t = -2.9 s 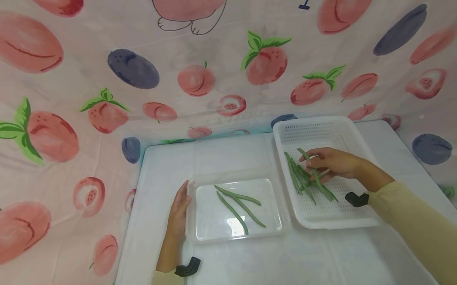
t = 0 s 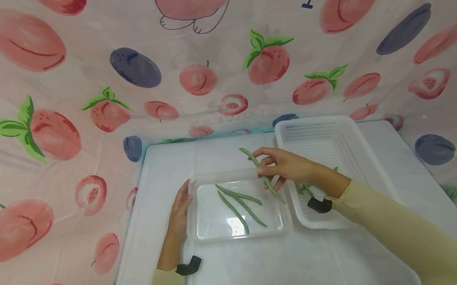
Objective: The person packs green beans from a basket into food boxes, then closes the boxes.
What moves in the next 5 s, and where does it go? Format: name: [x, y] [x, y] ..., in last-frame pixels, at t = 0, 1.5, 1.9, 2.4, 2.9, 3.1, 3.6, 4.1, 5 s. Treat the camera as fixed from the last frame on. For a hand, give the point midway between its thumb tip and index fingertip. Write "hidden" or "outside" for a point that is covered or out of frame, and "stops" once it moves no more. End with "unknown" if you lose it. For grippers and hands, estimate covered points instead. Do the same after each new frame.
green bean: [261, 173] [252, 178] [251, 181] [238, 199] [228, 211] stops
right hand: [254, 164] [244, 170] [243, 173] [242, 176] [246, 170] [253, 166] [281, 153] [301, 151] [309, 166]

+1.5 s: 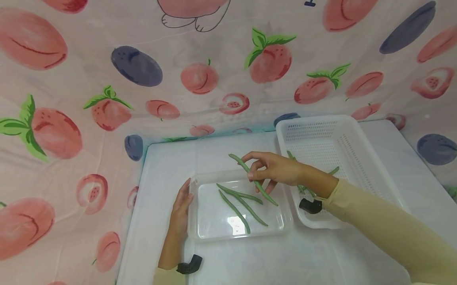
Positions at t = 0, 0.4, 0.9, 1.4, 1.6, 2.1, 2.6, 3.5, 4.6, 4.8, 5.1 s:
green bean: [253, 177] [252, 180] [239, 198] [229, 211] stops
right hand: [245, 170] [244, 172] [243, 175] [247, 170] [254, 165] [283, 152] [303, 151] [310, 165] [304, 173] stops

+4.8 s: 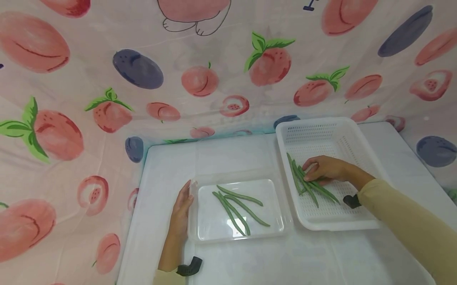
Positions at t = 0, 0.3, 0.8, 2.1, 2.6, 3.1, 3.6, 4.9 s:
green bean: [320, 187] [318, 189] [317, 183] [304, 182] [293, 180] [279, 179] [267, 185] [255, 188]
right hand: [304, 175] [304, 176] [306, 172] [294, 172] [284, 168] [270, 170] [257, 176] [247, 180]

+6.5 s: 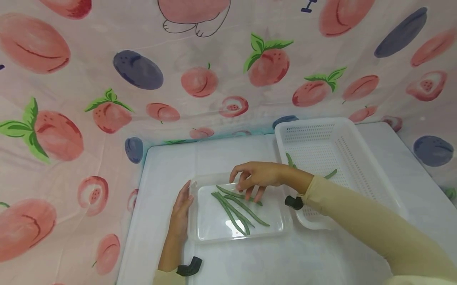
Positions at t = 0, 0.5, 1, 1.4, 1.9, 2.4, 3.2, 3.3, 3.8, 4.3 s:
right hand: [235, 185] [244, 174] [274, 156] [296, 152] [304, 159] [302, 169] [295, 172] [295, 173] [299, 171] [301, 169]

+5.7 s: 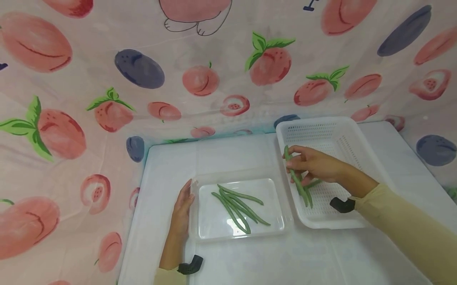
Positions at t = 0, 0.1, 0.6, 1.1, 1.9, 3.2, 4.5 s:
green bean: [295, 176] [293, 176] [280, 179] [269, 182] [255, 187] [236, 194] [223, 225]
right hand: [287, 162] [285, 164] [271, 167] [260, 174] [246, 181] [228, 187] [267, 155]

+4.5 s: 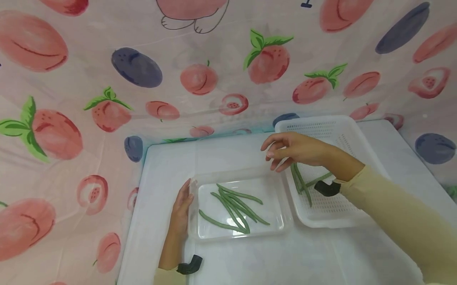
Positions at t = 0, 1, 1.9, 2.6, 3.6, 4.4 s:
green bean: [301, 183] [301, 183] [297, 183] [298, 180] [308, 170] [293, 170]
right hand: [266, 154] [301, 162] [294, 167] [293, 168] [301, 158] [283, 161]

